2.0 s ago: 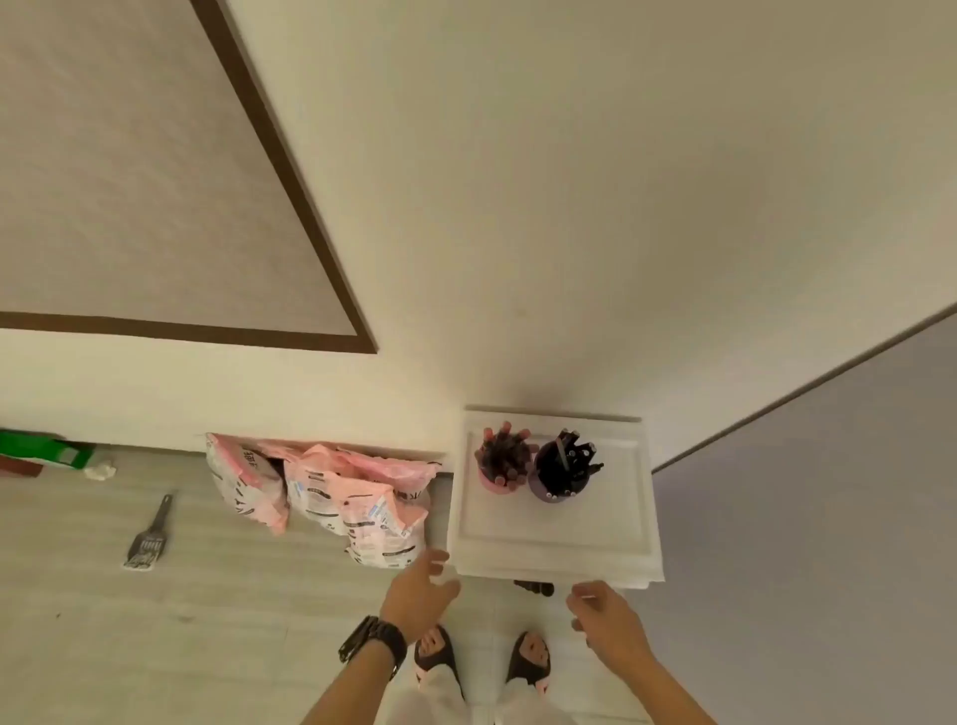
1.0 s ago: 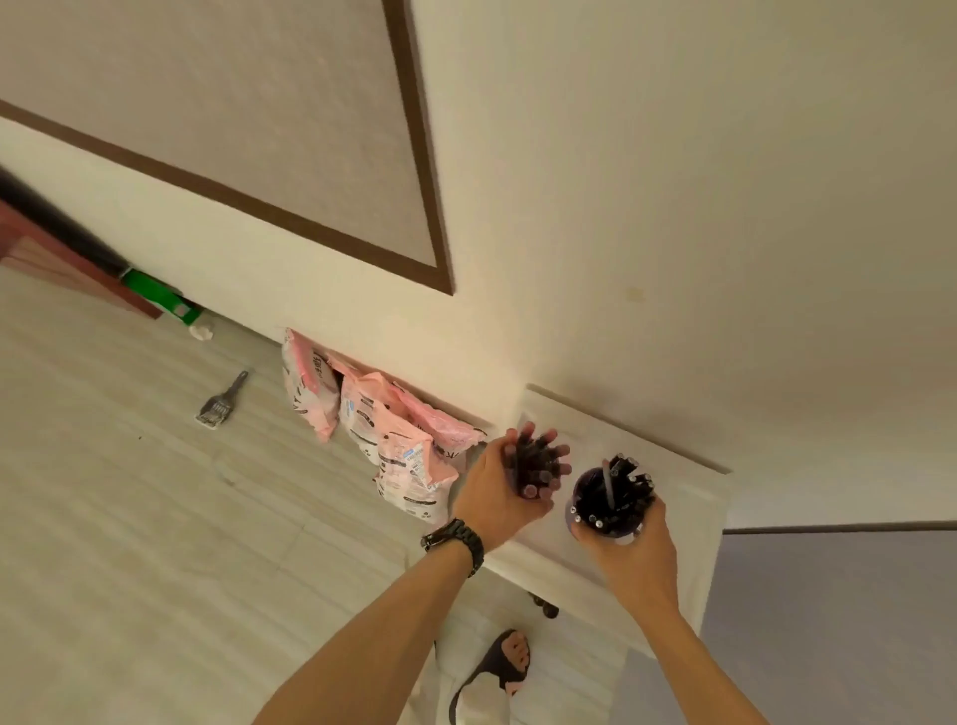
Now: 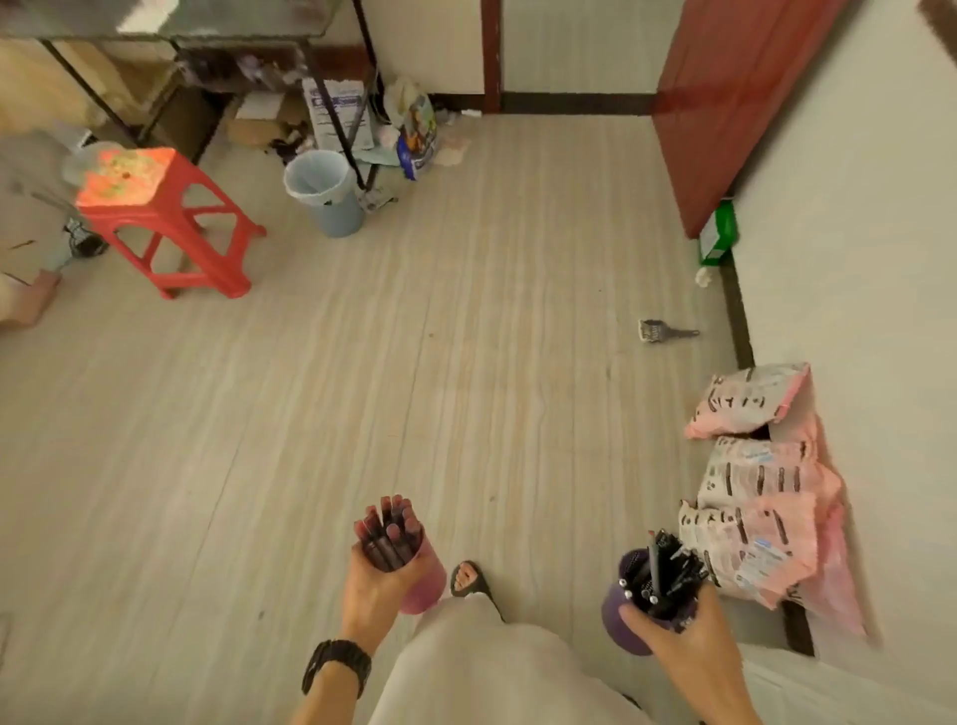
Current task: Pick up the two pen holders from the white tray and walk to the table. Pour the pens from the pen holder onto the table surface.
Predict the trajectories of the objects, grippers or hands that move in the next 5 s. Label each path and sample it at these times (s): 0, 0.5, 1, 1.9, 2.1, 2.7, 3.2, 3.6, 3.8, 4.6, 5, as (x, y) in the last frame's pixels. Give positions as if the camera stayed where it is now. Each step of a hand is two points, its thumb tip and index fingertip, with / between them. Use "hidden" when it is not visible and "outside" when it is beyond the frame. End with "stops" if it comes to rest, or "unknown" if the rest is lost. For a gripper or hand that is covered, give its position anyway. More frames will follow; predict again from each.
pink mesh pen holder: (413, 571) (299, 470) (230, 326) (98, 122) (87, 100) (67, 30) outside outside outside outside outside
purple mesh pen holder: (643, 605) (485, 400) (332, 200) (229, 119) (189, 71) (150, 16) outside outside outside outside outside
bunch of red markers: (389, 531) (267, 448) (193, 322) (77, 115) (65, 95) (55, 26) outside outside outside outside outside
bunch of black pens: (664, 573) (505, 370) (335, 180) (247, 107) (203, 63) (174, 11) outside outside outside outside outside
left hand: (430, 559)/(410, 535) (316, 454)/(285, 457) (244, 324)/(213, 332) (116, 126)/(92, 130) (104, 106)/(79, 106) (80, 27)/(66, 42) outside outside outside outside outside
right hand: (615, 616)/(660, 586) (476, 410)/(512, 386) (331, 216)/(344, 192) (228, 130)/(255, 124) (190, 82)/(210, 75) (160, 33)/(175, 22) outside outside outside outside outside

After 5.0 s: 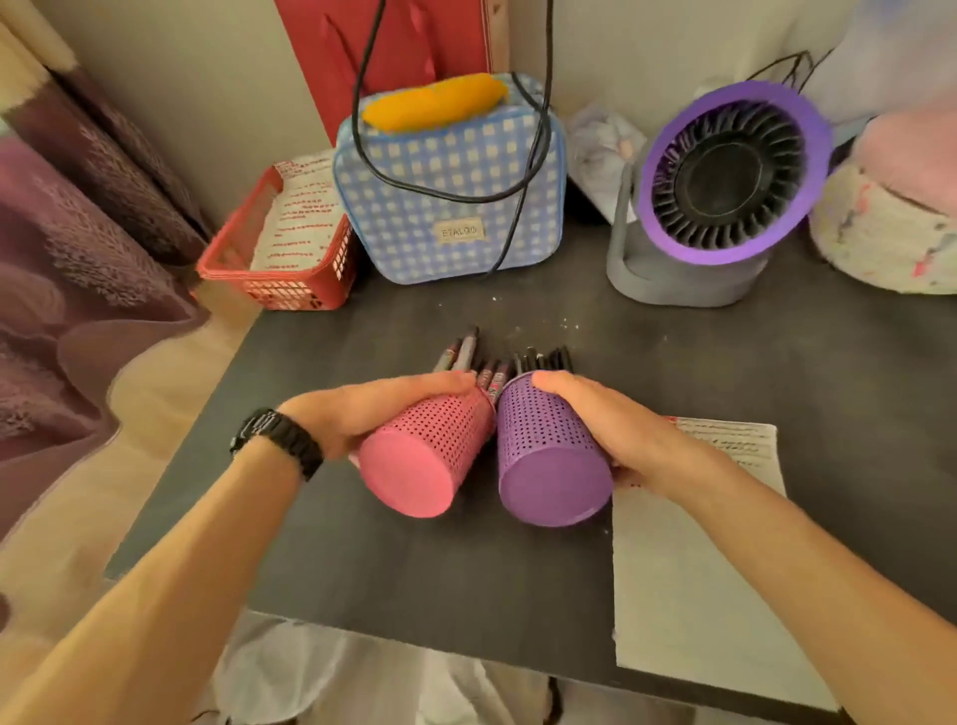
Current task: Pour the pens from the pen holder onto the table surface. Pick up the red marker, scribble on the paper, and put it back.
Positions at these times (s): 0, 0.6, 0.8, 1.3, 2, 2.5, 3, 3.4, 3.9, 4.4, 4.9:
pink mesh pen holder: (426, 450) (387, 524) (391, 520) (358, 502) (719, 485) (940, 382) (928, 361) (915, 367) stops
purple mesh pen holder: (549, 451) (554, 534) (545, 519) (568, 556) outside outside outside outside stops
bunch of red markers: (474, 363) (466, 420) (462, 421) (461, 420) (460, 411) stops
bunch of black pens: (541, 362) (554, 397) (553, 391) (551, 411) (561, 419) stops
red marker: hidden (402, 394) (395, 394) (375, 384) (372, 392) stops
left hand: (480, 389)/(475, 426) (444, 485)/(414, 482) (437, 478)/(412, 478) (387, 447)/(379, 464) (806, 555)/(728, 389) outside/(933, 312) (953, 424)/(851, 280) (593, 478)/(559, 396) (573, 477)/(556, 387) (455, 439)/(432, 370) (453, 396)/(443, 359)
right hand: (531, 369)/(530, 403) (529, 446)/(545, 482) (527, 436)/(542, 473) (554, 458)/(549, 485) outside outside (952, 411)/outside (810, 582)/(827, 515) (670, 568)/(658, 483) (662, 557)/(661, 481) (668, 564)/(661, 480)

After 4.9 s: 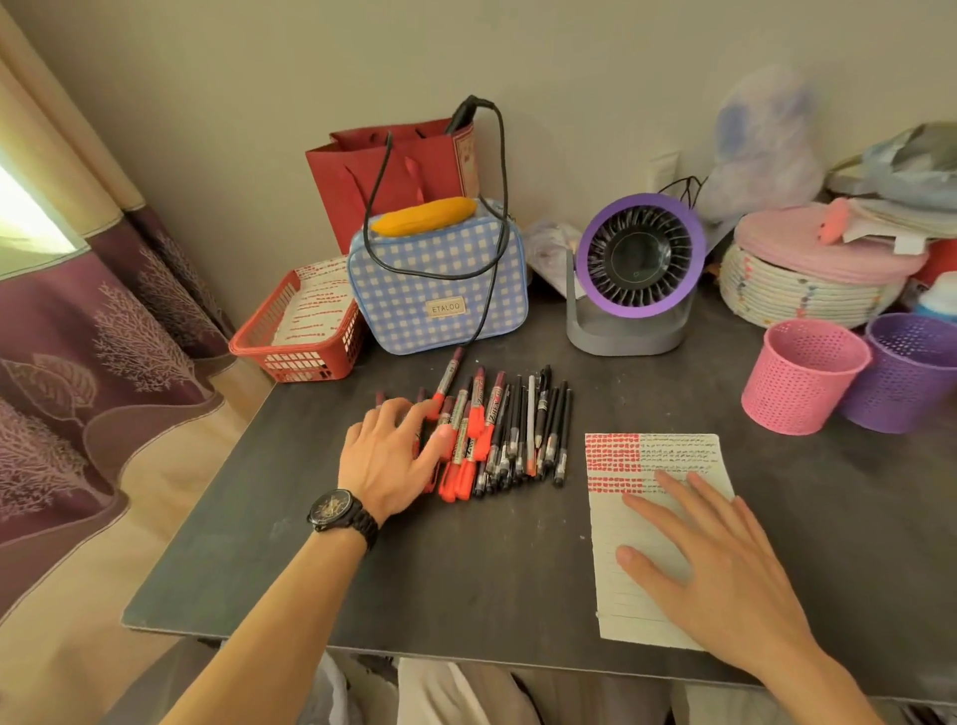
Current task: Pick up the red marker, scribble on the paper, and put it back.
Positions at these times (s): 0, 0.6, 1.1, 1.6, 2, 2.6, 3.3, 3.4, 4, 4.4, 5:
red marker: (446, 383) (450, 365) (496, 444) (712, 680) outside (836, 609) (721, 520) (696, 514) (687, 532) stops
lined sheet of paper: (665, 535) (665, 535) (665, 535) (665, 535) (665, 535) (665, 535) (701, 626) stops
left hand: (444, 428)/(435, 405) (446, 375)/(436, 393) (480, 470)/(492, 488) (650, 639)/(648, 718) (641, 663)/outside (530, 565)/(553, 659) (628, 600)/(600, 579) (628, 600)/(599, 573) (625, 584)/(587, 568) stops
right hand: (630, 544)/(623, 487) (628, 542)/(625, 488) (632, 559)/(626, 491) (752, 626)/(698, 643) (744, 663)/outside (887, 501)/(926, 594) (671, 493)/(670, 511) (643, 488)/(645, 509) (640, 520)/(651, 550) stops

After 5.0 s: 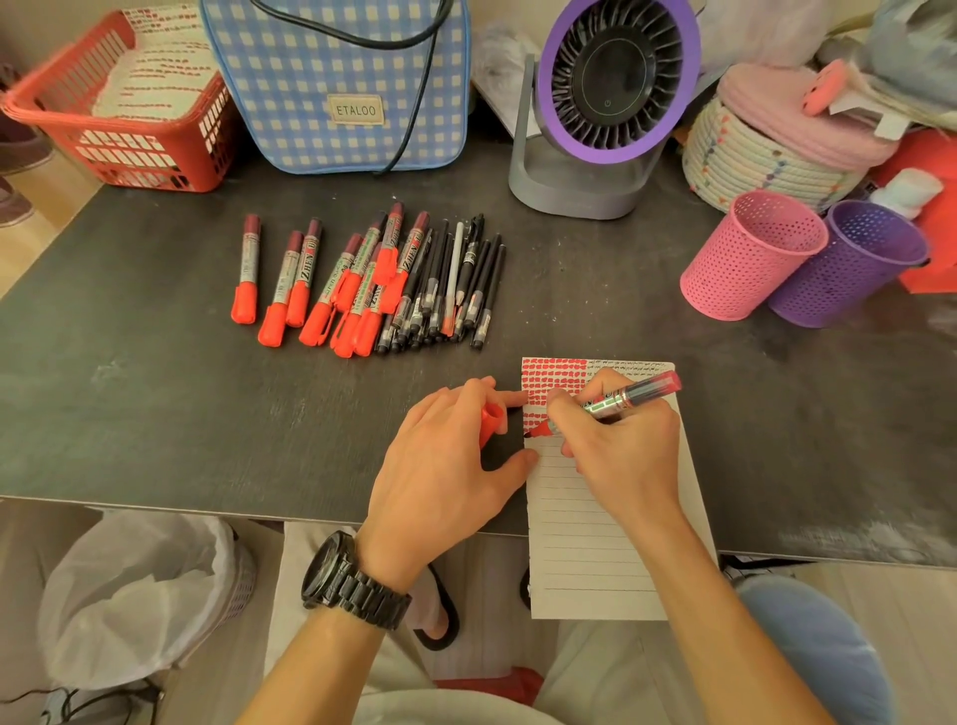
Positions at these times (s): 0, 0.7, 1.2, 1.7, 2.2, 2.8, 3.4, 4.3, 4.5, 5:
red marker: (607, 404) (608, 404) (644, 393) (690, 423) (646, 630) (572, 688) (544, 684) (502, 652) (521, 655) (578, 568)
left hand: (535, 455)/(498, 433) (534, 456)/(496, 435) (537, 453)/(502, 436) (487, 427)/(476, 432) (448, 622)/(446, 604) (497, 678)/(495, 631) (495, 665)/(508, 644) (435, 452)/(425, 547) (474, 462)/(447, 556) (509, 448)/(547, 486)
right hand: (555, 390)/(564, 418) (558, 391)/(565, 416) (593, 362)/(603, 397) (692, 402)/(646, 393) (659, 644)/(625, 633) (588, 698)/(574, 670) (552, 691)/(527, 662) (541, 698)/(478, 656) (535, 682)/(501, 682) (579, 602)/(566, 579)

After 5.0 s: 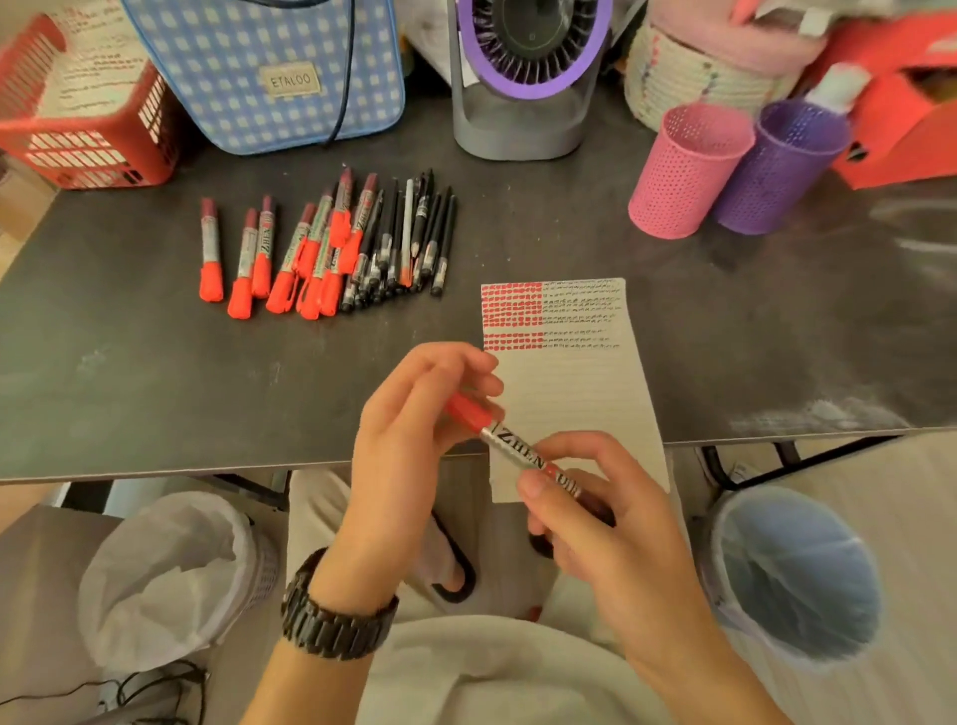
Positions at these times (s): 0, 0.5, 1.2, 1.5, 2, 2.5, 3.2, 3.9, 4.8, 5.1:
red marker: (525, 454) (646, 380) (751, 337) (746, 333) (757, 337) stops
red marker: (211, 250) (211, 250) (211, 250) (211, 250) (211, 250) (211, 250) (217, 242) (426, 332) (590, 499) (584, 523)
left hand: (453, 361)/(491, 389) (578, 417)/(578, 390) (497, 373)/(497, 332) (495, 366)/(486, 321) (505, 376)/(484, 311) (489, 365)/(483, 312) (225, 260)/(208, 273) (378, 367)/(419, 382) (503, 476)/(554, 541) (530, 497)/(556, 555)
right hand: (526, 480)/(519, 469) (622, 393)/(610, 373) (732, 337)/(760, 339) (738, 343)/(754, 338) (718, 348)/(739, 325) (555, 361)/(558, 333) (554, 366)/(560, 330) (583, 339)/(584, 319) (600, 473)/(590, 468) (586, 495)/(584, 501)

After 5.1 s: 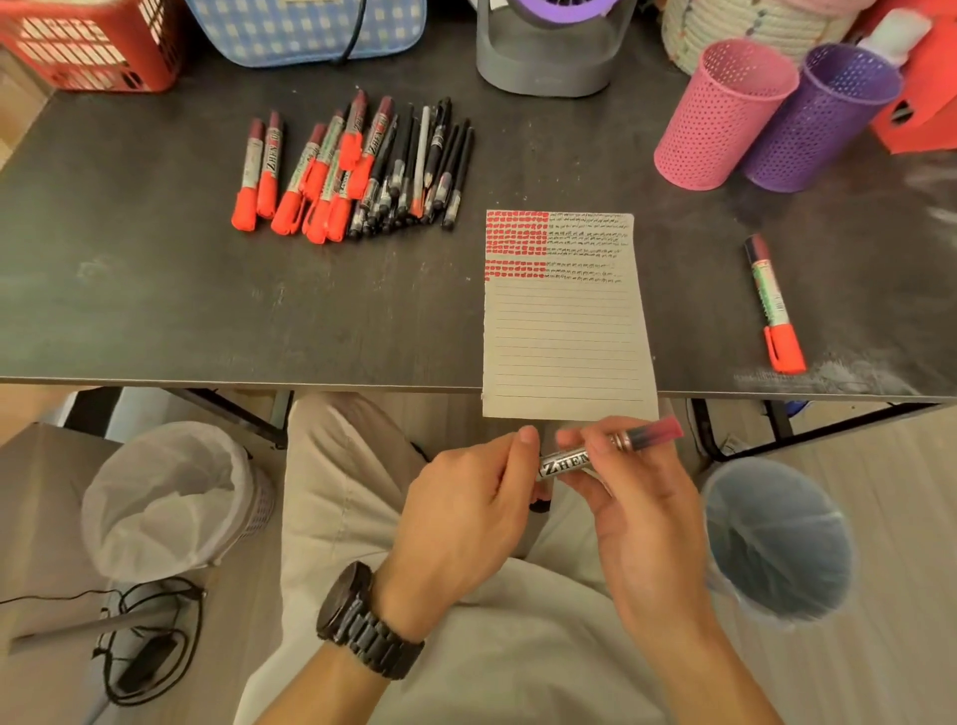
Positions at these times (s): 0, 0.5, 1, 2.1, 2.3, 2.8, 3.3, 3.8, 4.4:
red marker: (583, 456) (611, 442) (748, 342) (586, 270) (583, 273) stops
left hand: (531, 428)/(552, 487) (537, 408)/(518, 488) (438, 278)/(449, 367) (512, 340)/(477, 307) (511, 328)/(481, 294) (506, 322)/(463, 295) stops
right hand: (589, 428)/(585, 434) (649, 347)/(658, 436) (824, 229)/(818, 327) (547, 259)/(553, 287) (543, 262)/(550, 290) (538, 266)/(543, 292) (534, 264)/(539, 290) (534, 263)/(538, 287) (541, 265)/(544, 292)

